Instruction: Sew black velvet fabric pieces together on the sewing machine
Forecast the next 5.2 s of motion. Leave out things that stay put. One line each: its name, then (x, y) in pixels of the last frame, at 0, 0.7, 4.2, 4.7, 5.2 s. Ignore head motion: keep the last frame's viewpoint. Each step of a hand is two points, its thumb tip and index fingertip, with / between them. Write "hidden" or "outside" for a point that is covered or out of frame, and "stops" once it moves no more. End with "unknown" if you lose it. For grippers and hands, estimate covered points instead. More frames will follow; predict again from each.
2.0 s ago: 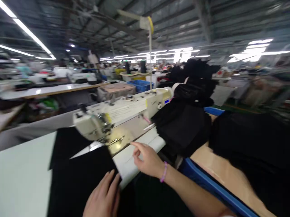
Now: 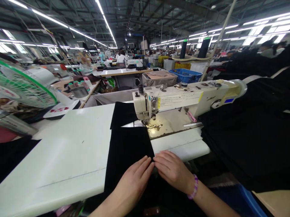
black velvet fabric piece: (128, 157) (126, 130) (114, 119) stops
black velvet fabric piece: hidden hidden (138, 166) (137, 153) (136, 164)
left hand: (147, 174)/(154, 164) (145, 152)/(149, 144) (106, 188)/(94, 199) (119, 144)/(119, 144) (115, 145)/(116, 141)
right hand: (159, 167)/(153, 165) (151, 148)/(146, 145) (168, 176)/(161, 176) (152, 135)/(152, 136) (156, 140)/(159, 136)

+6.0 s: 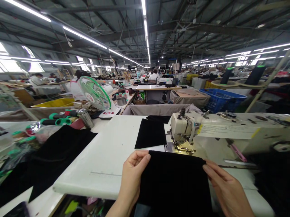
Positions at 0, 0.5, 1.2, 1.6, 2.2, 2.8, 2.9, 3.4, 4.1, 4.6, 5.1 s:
black velvet fabric piece: (174, 184) (171, 185) (171, 180) (162, 177) (165, 169) (167, 168) (164, 157) (163, 146) (161, 133) (152, 132) (152, 136)
left hand: (150, 155)/(148, 156) (150, 155)/(142, 152) (147, 154)/(138, 153) (171, 147)/(171, 146) (173, 144)/(173, 143) (179, 157)/(179, 151) (182, 176)/(184, 175) (177, 174)/(183, 168) (175, 148)/(176, 147) (167, 148)/(169, 141) (186, 167)/(189, 151)
right hand: (204, 165)/(202, 161) (200, 165)/(200, 165) (199, 165)/(203, 162) (190, 214)/(185, 216) (197, 198)/(188, 196) (198, 199)/(187, 193) (198, 199)/(187, 192) (186, 170)/(179, 166) (186, 159)/(180, 153) outside outside

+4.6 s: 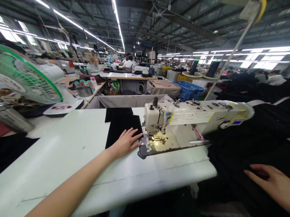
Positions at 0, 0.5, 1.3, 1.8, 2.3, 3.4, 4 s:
black velvet fabric piece: hidden (250, 173) (177, 189) (198, 131) (155, 183) (152, 180) (151, 182)
left hand: (140, 143)/(143, 134) (158, 161)/(161, 143) (172, 177)/(162, 174) (132, 125)/(119, 101) unknown
right hand: (246, 167)/(252, 169) (257, 177)/(255, 179) (174, 174)/(171, 151) (286, 140)/(267, 129) (188, 184)/(193, 195) (177, 156)/(177, 154) (180, 158)/(180, 153)

